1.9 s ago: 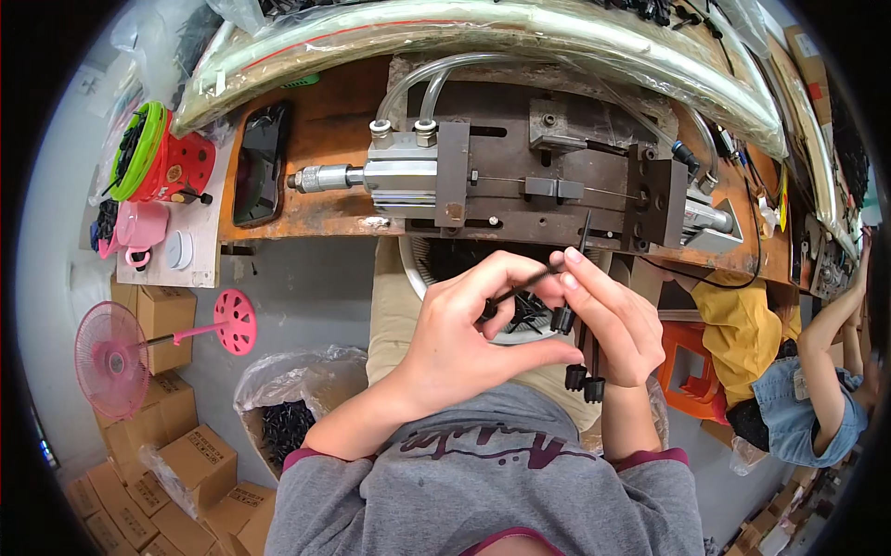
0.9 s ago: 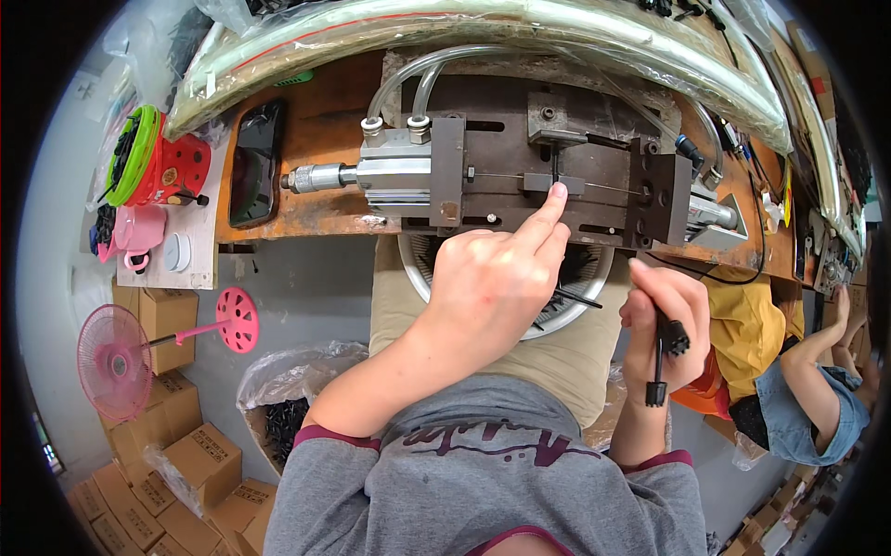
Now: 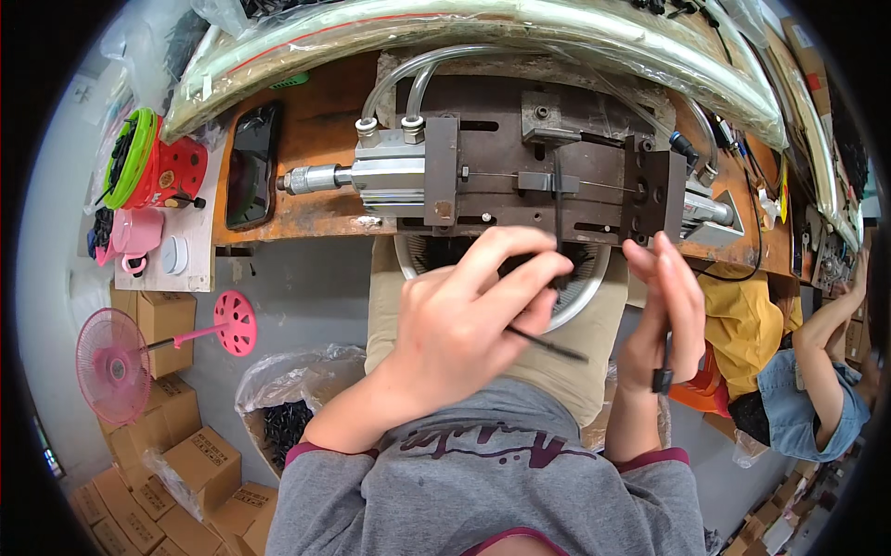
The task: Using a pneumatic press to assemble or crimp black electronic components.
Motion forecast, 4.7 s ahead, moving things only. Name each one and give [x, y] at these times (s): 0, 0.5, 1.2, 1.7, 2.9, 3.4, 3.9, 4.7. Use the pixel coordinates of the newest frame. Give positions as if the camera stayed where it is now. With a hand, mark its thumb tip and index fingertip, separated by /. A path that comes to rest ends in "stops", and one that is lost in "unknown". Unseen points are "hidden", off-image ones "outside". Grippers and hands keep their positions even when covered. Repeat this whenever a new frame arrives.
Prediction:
black plastic stem with knob head: [543, 343] [568, 294] [553, 338] [491, 254] [396, 281] [163, 165] hidden hidden
black plastic stem with knob head: [558, 222] [550, 178] [548, 214] hidden hidden hidden hidden hidden
black plastic stem with knob head: [667, 350] [685, 347] [628, 247] [547, 180] hidden hidden hidden hidden
left hand: [533, 298]/[559, 268] [528, 259]/[541, 232] [526, 304]/[542, 276] [485, 276]/[522, 284] [453, 292]/[456, 251] [214, 84]/[211, 76] unknown
right hand: [654, 278]/[655, 250] [655, 403]/[698, 257] [588, 280]/[622, 258] [532, 252]/[548, 236] [499, 261]/[493, 230] [521, 264]/[511, 242] [550, 320]/[543, 310] [551, 318]/[541, 302]

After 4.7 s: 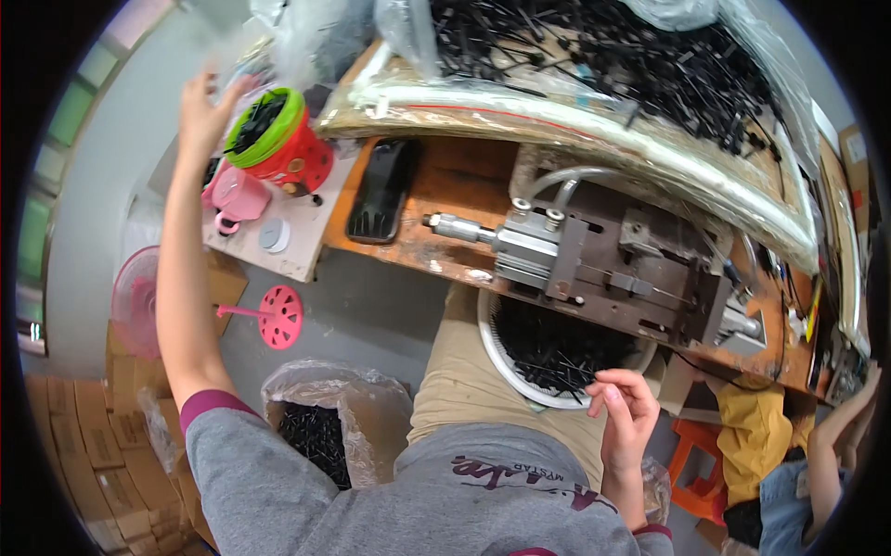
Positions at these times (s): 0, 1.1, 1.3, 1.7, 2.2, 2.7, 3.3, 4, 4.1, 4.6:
black plastic stem with knob head: hidden hidden hidden hidden hidden hidden hidden [776, 98] [784, 120] [636, 295]
black plastic stem with knob head: hidden hidden hidden hidden hidden hidden hidden [789, 101] [794, 127] [652, 296]
left hand: [244, 79]/[219, 59] [503, 322]/[493, 297] [525, 340]/[530, 325] [532, 350]/[546, 335] [546, 349]/[562, 335] [547, 359]/[568, 347] [549, 365]/[572, 348] [556, 368]/[576, 350] [565, 363]/[585, 340] [622, 363]/[633, 322]
right hand: [604, 389]/[599, 375] [639, 61]/[667, 39] [631, 83]/[667, 53] [682, 121]/[687, 89] [699, 136]/[701, 96] [678, 128]/[670, 95] [739, 103]/[739, 90] [788, 114]/[785, 94] [779, 138]/[783, 119] [625, 355]/[636, 329]

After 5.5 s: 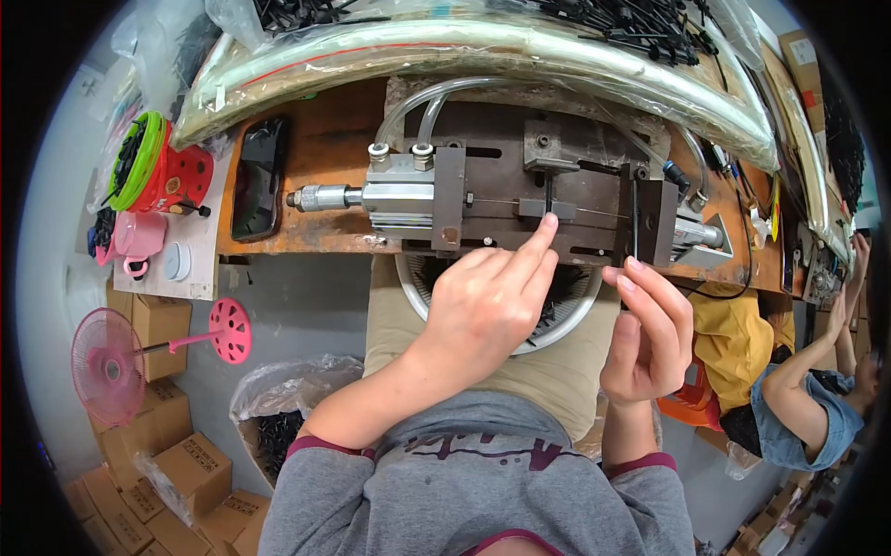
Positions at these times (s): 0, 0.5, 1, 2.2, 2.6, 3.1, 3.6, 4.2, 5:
black plastic stem with knob head: [635, 236] [619, 249] [582, 250] [547, 205] hidden hidden hidden hidden hidden
bunch of black plastic stems: hidden hidden hidden hidden hidden [632, 32] [653, 3] outside outside
left hand: [538, 281]/[542, 259] [536, 281]/[542, 257] [535, 280]/[541, 256] [516, 373]/[534, 314] [509, 388]/[550, 324] [505, 387]/[540, 330] [513, 385]/[548, 336] [516, 383]/[546, 338] [529, 389]/[558, 355]
right hand: [625, 308]/[622, 277] [572, 315]/[597, 287] [563, 316]/[573, 290] [543, 283]/[551, 254] [660, 69]/[670, 30] [645, 42]/[641, 7] [651, 19]/outside outside [646, 8]/outside

